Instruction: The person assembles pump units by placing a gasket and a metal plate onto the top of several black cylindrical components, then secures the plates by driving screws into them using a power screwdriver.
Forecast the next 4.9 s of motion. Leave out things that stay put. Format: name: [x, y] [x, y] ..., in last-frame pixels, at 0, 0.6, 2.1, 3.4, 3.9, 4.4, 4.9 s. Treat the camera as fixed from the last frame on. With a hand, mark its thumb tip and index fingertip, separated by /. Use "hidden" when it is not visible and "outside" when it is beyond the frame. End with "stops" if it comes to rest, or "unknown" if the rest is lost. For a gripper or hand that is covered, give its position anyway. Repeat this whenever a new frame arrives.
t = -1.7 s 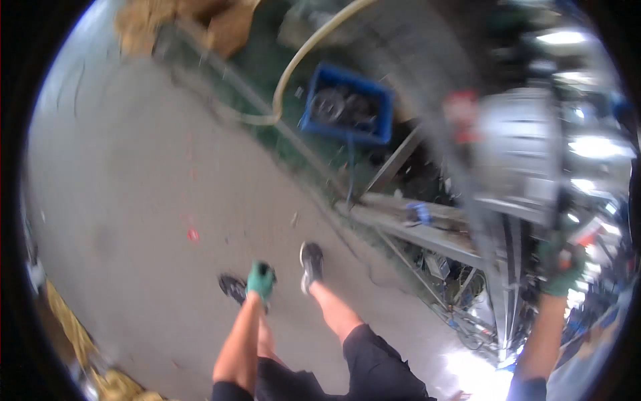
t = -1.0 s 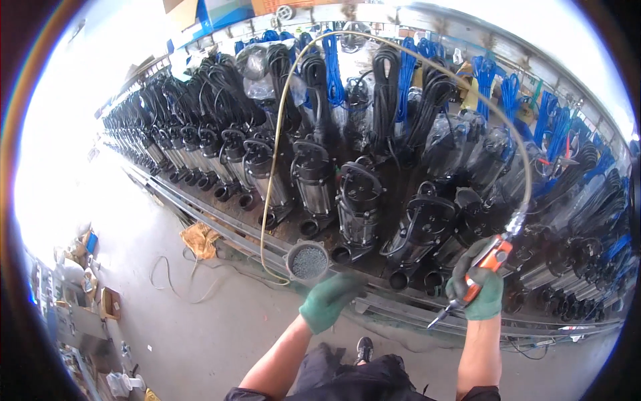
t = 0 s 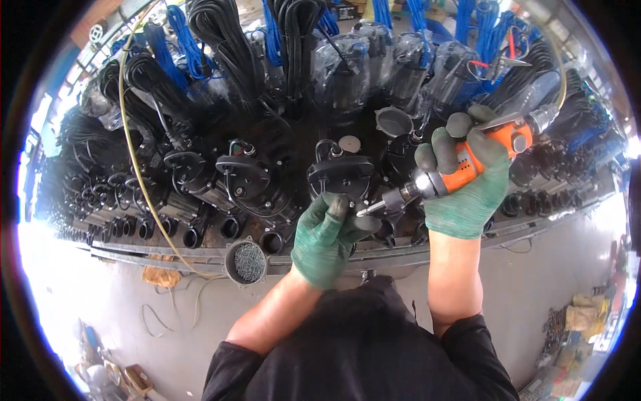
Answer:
orange pneumatic screwdriver: [471, 160] [475, 148] [417, 96] [363, 98] [398, 65] [510, 148] [516, 190]
left hand: [336, 201]/[350, 201] [358, 191]/[366, 192] [352, 178]/[357, 160] [346, 178]/[357, 150] [355, 172]/[328, 160] [331, 159]/[304, 153] [336, 171]/[312, 158]
right hand: [480, 139]/[480, 108] [477, 132]/[476, 104] [384, 111]/[388, 87] [348, 117]/[342, 90] [371, 95]/[363, 65] [494, 157]/[493, 137] [504, 183]/[510, 175]

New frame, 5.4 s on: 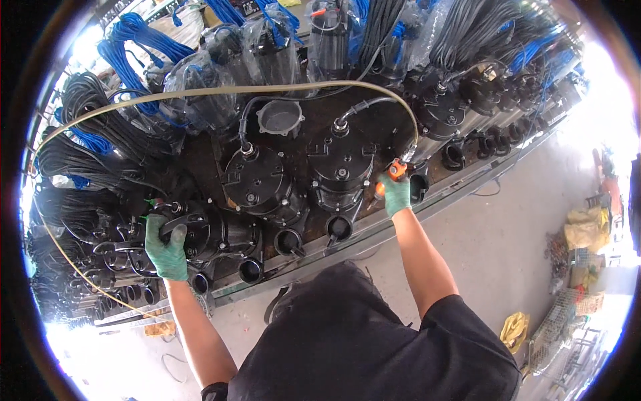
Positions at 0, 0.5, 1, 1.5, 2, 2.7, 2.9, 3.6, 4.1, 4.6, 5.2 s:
orange pneumatic screwdriver: [393, 174] [376, 157] hidden hidden hidden hidden hidden hidden hidden hidden hidden
round gray bowl of screws: [186, 308] [186, 308] [186, 308] [195, 304] [180, 312] [180, 312] [189, 304] [229, 284] stops
curved black pump handle: [295, 251] [295, 251] [295, 251] [295, 251] [295, 251] hidden hidden [296, 244] [293, 245] [289, 251] [245, 313]
black and steel cylindrical pump: [205, 234] [205, 234] [205, 234] [205, 234] [240, 212] [206, 199] [188, 213] stops
black and steel cylindrical pump: [142, 256] [142, 256] [142, 256] [142, 256] [153, 249] [145, 240] [147, 235] stops
left hand: [184, 225]/[169, 222] [180, 229]/[164, 215] [163, 294]/[158, 288] [225, 313]/[211, 309] [224, 268]/[207, 254] [205, 269]/[187, 257] [217, 302]/[206, 299] [259, 285]/[251, 283] [289, 258]/[287, 242] [295, 258]/[287, 244] [248, 308]/[257, 297]
right hand: [379, 174]/[386, 166] [371, 173]/[375, 161] [383, 189]/[385, 177] [343, 226]/[337, 215] [276, 260]/[285, 242] [257, 239]/[263, 232] [259, 246]/[269, 235] [307, 254]/[303, 236] [304, 245]/[296, 230] [301, 243]/[293, 235] [257, 299]/[246, 295]

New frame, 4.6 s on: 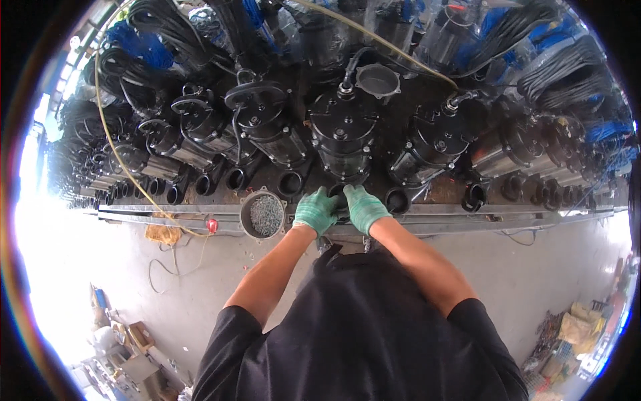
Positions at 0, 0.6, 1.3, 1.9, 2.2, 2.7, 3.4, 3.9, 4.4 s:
curved black pump handle: [340, 204] [276, 242] [231, 250] [243, 233] [244, 231] [230, 240] [249, 241] [257, 255] [287, 243]
left hand: [341, 214]/[338, 198] [280, 239]/[291, 233] [233, 263]/[242, 255] [249, 235]/[254, 226] [253, 235]/[256, 225] [220, 265]/[243, 252] [232, 260]/[254, 254] [231, 269]/[251, 263] [254, 247]/[285, 244]
right hand: [353, 202]/[349, 191] [292, 234]/[284, 226] [267, 215]/[269, 215] [249, 222]/[248, 225] [252, 223]/[250, 224] [274, 208]/[278, 202] [307, 211]/[307, 209] [302, 227]/[302, 226] [318, 246]/[315, 219]

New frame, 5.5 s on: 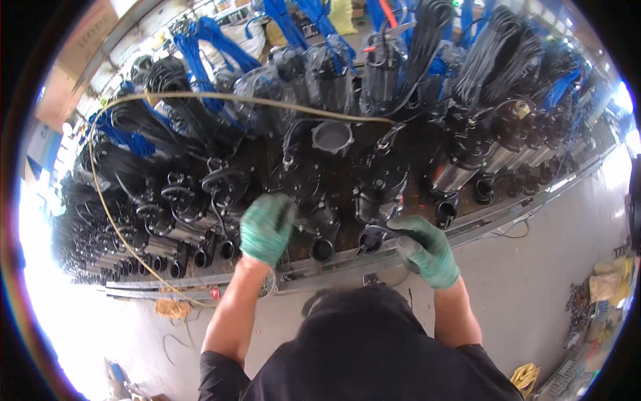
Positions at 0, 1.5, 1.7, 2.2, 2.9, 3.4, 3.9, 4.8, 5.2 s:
curved black pump handle: [290, 213] [337, 173] [334, 171] [333, 172] [339, 171] [340, 189] [339, 158] [273, 173] [276, 181]
coiled black power cable: [425, 45] [383, 24] [308, 31] [298, 41] [280, 67] stops
left hand: [298, 211]/[291, 206] [325, 186]/[316, 174] [326, 183]/[318, 172] [328, 185]/[322, 173] [328, 185]/[322, 170] [337, 202]/[334, 187] [277, 158]/[280, 150] [273, 189]/[266, 182] [279, 200]/[273, 188]
right hand: [399, 242]/[390, 224] [371, 78]/[386, 46] [316, 70]/[322, 35] [301, 72]/[300, 50] [318, 89]/[318, 86] [344, 207]/[334, 183] [333, 167]/[328, 148] [264, 174]/[277, 162] [266, 173]/[280, 163]

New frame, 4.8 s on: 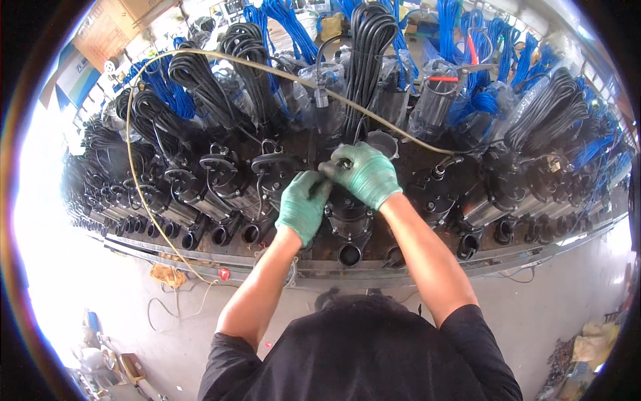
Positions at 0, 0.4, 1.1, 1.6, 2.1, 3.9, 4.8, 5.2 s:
orange pneumatic screwdriver: hidden hidden hidden hidden hidden hidden [514, 238] [402, 155]
curved black pump handle: [333, 170] [333, 179] [333, 173] [342, 176] [344, 172] [346, 173] [345, 174] [355, 174]
left hand: [330, 186]/[323, 177] [332, 198]/[328, 185] [338, 186]/[334, 172] [342, 196]/[343, 173] [345, 198]/[345, 170] [333, 176]/[342, 170] [333, 183]/[336, 168] [346, 182]/[347, 173]
right hand: [325, 169]/[338, 160] [326, 168]/[340, 162] [334, 163]/[342, 157] [343, 146]/[347, 144] [354, 160]/[348, 163] [423, 218]/[426, 217] [504, 245]/[511, 217] [402, 146]/[409, 108]

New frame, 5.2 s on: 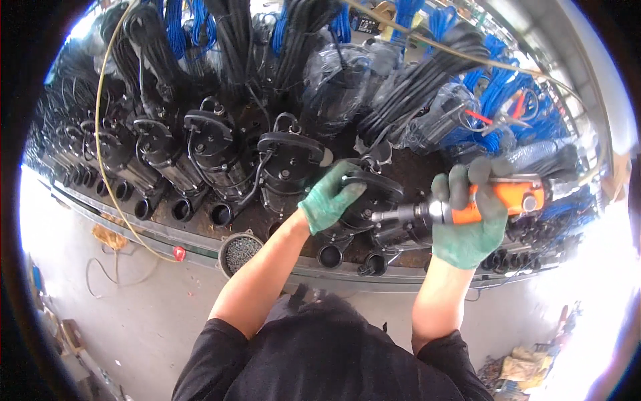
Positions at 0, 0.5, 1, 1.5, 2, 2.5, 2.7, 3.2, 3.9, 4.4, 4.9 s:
orange pneumatic screwdriver: [481, 203] [422, 148] [417, 148] [406, 144] [400, 142] [385, 140] [399, 141] [414, 154] [390, 141] [394, 130] [381, 130]
curved black pump handle: [373, 180] [361, 175] [360, 175] [362, 178] [362, 180] [365, 184] [369, 186] [370, 186] [367, 187] [370, 192] [369, 192]
left hand: [363, 188]/[361, 175] [367, 192]/[367, 181] [367, 190]/[366, 178] [368, 192]/[367, 178] [369, 195]/[368, 178] [369, 195]/[369, 180] [369, 197]/[369, 181] [367, 197]/[366, 181] [367, 197]/[366, 181] [368, 197]/[369, 182] [369, 198]/[372, 184]
right hand: [487, 196]/[501, 163] [410, 131]/[419, 112] [397, 134]/[408, 113] [374, 134]/[380, 119] [373, 134]/[380, 113] [356, 133]/[364, 115] [380, 132]/[387, 110] [406, 141]/[411, 123] [377, 129]/[382, 111] [379, 121]/[381, 104] [360, 126]/[362, 115]

